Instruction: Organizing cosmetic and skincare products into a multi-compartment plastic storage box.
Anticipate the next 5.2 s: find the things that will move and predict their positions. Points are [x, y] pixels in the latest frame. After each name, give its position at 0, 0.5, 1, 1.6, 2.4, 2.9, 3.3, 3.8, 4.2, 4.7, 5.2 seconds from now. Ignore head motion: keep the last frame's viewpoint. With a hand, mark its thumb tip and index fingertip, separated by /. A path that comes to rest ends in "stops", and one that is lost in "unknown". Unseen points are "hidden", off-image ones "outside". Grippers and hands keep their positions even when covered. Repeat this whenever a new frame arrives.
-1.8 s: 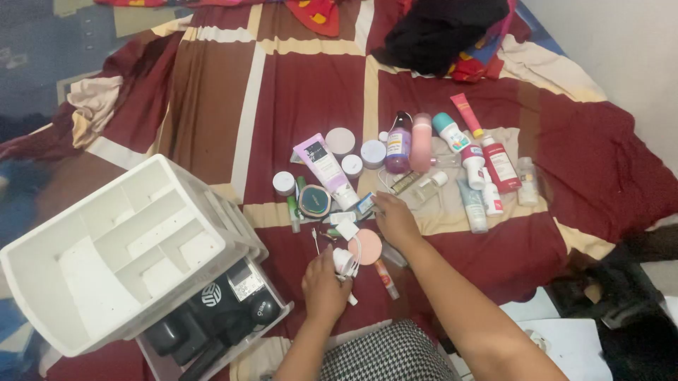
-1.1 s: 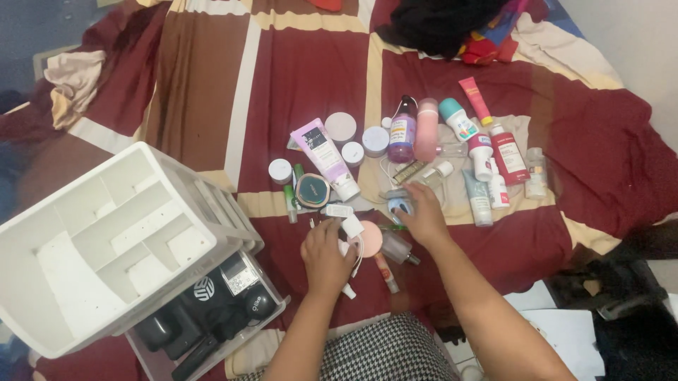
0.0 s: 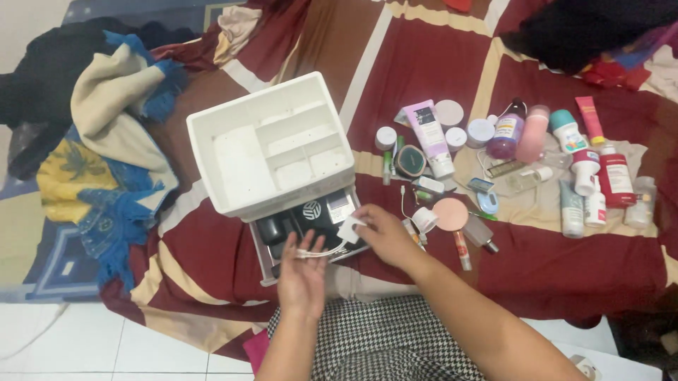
white square USB adapter with short cable: [349, 230] [322, 237] [324, 237] [325, 239] [325, 239] [325, 239] [325, 239] [325, 239] [325, 239] [325, 239] [320, 242]
gold rectangular case: [502, 168] [502, 168] [502, 168] [502, 168] [498, 168] [433, 184] [345, 221] [304, 226] [292, 221] [297, 215] [340, 229]
left hand: [292, 248]/[295, 232] [253, 257]/[255, 239] [264, 255]/[255, 235] [360, 255]/[340, 217] [453, 227]/[443, 197] [422, 233]/[408, 199] [335, 255]/[335, 234] [292, 246]/[300, 235] [289, 247]/[295, 233] [290, 240]/[294, 226] [304, 258]/[300, 246]
right hand: [357, 229]/[355, 217] [324, 237]/[325, 225] [325, 241]/[328, 228] [403, 223]/[407, 208] [481, 188]/[475, 182] [448, 183]/[450, 170] [355, 212]/[352, 193] [318, 239]/[305, 220] [307, 242]/[295, 222] [313, 224]/[311, 212] [365, 225]/[355, 220]

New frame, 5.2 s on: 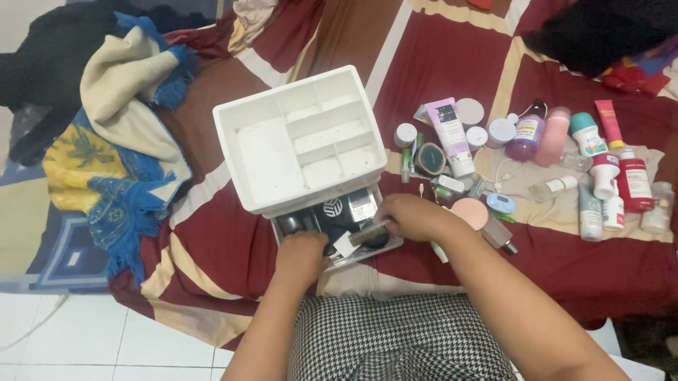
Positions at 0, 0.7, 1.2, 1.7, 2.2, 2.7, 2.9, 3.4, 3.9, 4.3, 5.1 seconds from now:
white square USB adapter with short cable: [344, 244] [330, 218] [330, 216] [329, 209] [329, 207] [325, 230] [323, 253] [328, 256] [333, 258] [337, 260] [349, 241]
gold rectangular case: [369, 233] [343, 249] [361, 222] [354, 234] [326, 248] [314, 253] [314, 253] [319, 251] [322, 249] [324, 248] hidden
long black case: hidden hidden hidden hidden [297, 240] [281, 243] [289, 227] [317, 221] [315, 223] [315, 222] hidden
left hand: [326, 260]/[322, 247] [312, 254]/[308, 248] [317, 255]/[315, 247] [319, 249]/[321, 235] [300, 231]/[287, 214] [283, 232]/[275, 211] [285, 230]/[278, 208] [324, 228]/[316, 208] [318, 247]/[310, 221] [321, 267]/[321, 260] [346, 260]/[332, 230]
right hand: [391, 228]/[380, 223] [365, 241]/[360, 242] [385, 223]/[378, 216] [377, 232]/[371, 226] [342, 244]/[336, 238] [333, 232]/[329, 227] [332, 258]/[325, 252] [338, 248]/[332, 223] [327, 229]/[324, 218] [347, 267]/[337, 253] [367, 235]/[359, 223]

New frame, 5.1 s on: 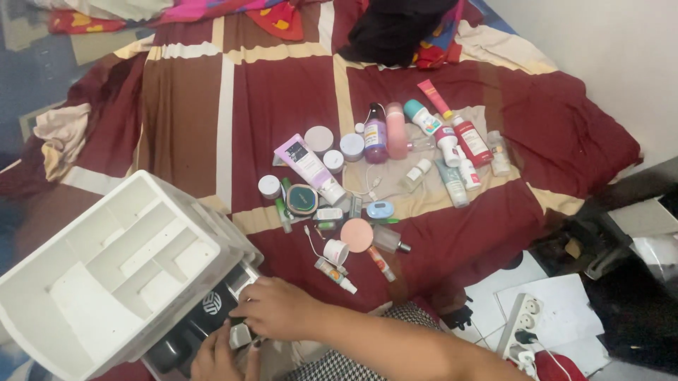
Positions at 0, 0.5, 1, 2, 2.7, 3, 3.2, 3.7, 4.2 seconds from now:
white square USB adapter with short cable: [240, 336] [217, 352] stops
light blue oval gadget: [380, 210] [371, 216] [353, 224] [207, 319] [190, 323] stops
white charging cable with round puck: [369, 178] [369, 178] [369, 178] [369, 178] [369, 178] [354, 183] [359, 190] [377, 180] [357, 208]
left hand: [257, 348]/[227, 325] [336, 266]/[323, 247] [358, 248]/[342, 222] [216, 340]/[207, 317] [274, 328]/[248, 294] [318, 273]/[298, 251] [308, 261]/[291, 251] [343, 253]/[324, 232] [335, 260]/[342, 245]
right hand: [252, 324]/[239, 315] [378, 216]/[377, 199] [363, 229]/[360, 216] [224, 333]/[213, 310] [291, 252]/[281, 241] [358, 205]/[348, 191] [363, 216]/[356, 206] [383, 216]/[381, 210] [352, 264]/[348, 259]

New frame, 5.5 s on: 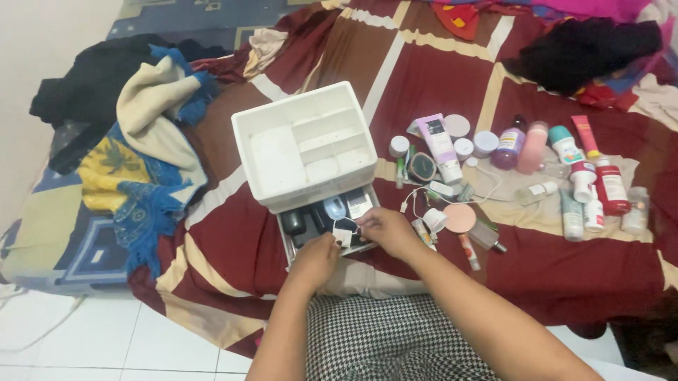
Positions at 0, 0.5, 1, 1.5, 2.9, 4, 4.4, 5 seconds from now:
white charging cable with round puck: [482, 196] [482, 196] [484, 175] [471, 192] [407, 236] [427, 247] [410, 235] [419, 251]
left hand: [337, 245]/[333, 243] [331, 248]/[317, 232] [411, 236]/[396, 198] [430, 223]/[416, 196] [399, 234]/[395, 233] [415, 253]/[413, 247] [405, 233]/[402, 233] [415, 260]/[416, 254]
right hand: [363, 230]/[359, 223] [344, 236]/[344, 231] [478, 188]/[479, 179] [473, 194]/[469, 186] [418, 250]/[413, 244] [430, 240]/[430, 233] [414, 250]/[409, 247] [413, 234]/[413, 229]

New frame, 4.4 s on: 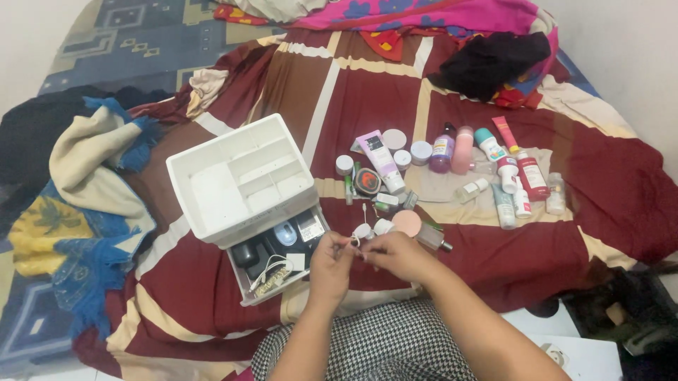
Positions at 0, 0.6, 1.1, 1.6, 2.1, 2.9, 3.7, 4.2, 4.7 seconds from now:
white charging cable with round puck: [357, 244] [367, 258] [322, 243] [320, 242] [317, 245] [301, 268] stops
left hand: [355, 244]/[353, 245] [367, 267]/[367, 262] [317, 255]/[317, 247] [314, 255]/[318, 246] [307, 259]/[309, 246] [292, 278]/[289, 273] [318, 276]/[307, 244] [307, 273]/[299, 249] [345, 264]/[325, 231]
right hand: [366, 259]/[362, 257] [362, 244]/[362, 240] [327, 248]/[319, 243] [331, 240]/[328, 235] [335, 248]/[323, 233] [311, 278]/[304, 255] [326, 277]/[318, 252] [377, 239]/[379, 231] [386, 237]/[387, 235]

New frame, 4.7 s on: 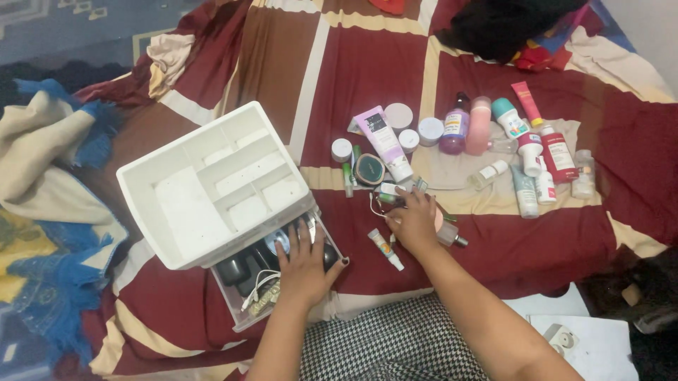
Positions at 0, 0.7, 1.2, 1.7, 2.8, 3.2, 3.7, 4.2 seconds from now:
short white USB cable: [374, 207] [314, 263] [295, 237] [298, 232] [296, 246] stops
dark wristwatch: hidden hidden hidden hidden [377, 218] [300, 253] stops
left hand: [344, 265]/[318, 226] [290, 294]/[268, 258] [282, 290]/[280, 260] [286, 287]/[268, 252] [363, 231]/[341, 208] [289, 256]/[273, 238] [260, 283]/[248, 263] [270, 318]/[234, 279]
right hand: [389, 224]/[390, 221] [312, 251]/[312, 245] [313, 241]/[307, 234] [304, 249]/[298, 227] [388, 224]/[383, 221] [326, 263]/[314, 248] [310, 245]/[298, 234] [334, 282]/[326, 228]

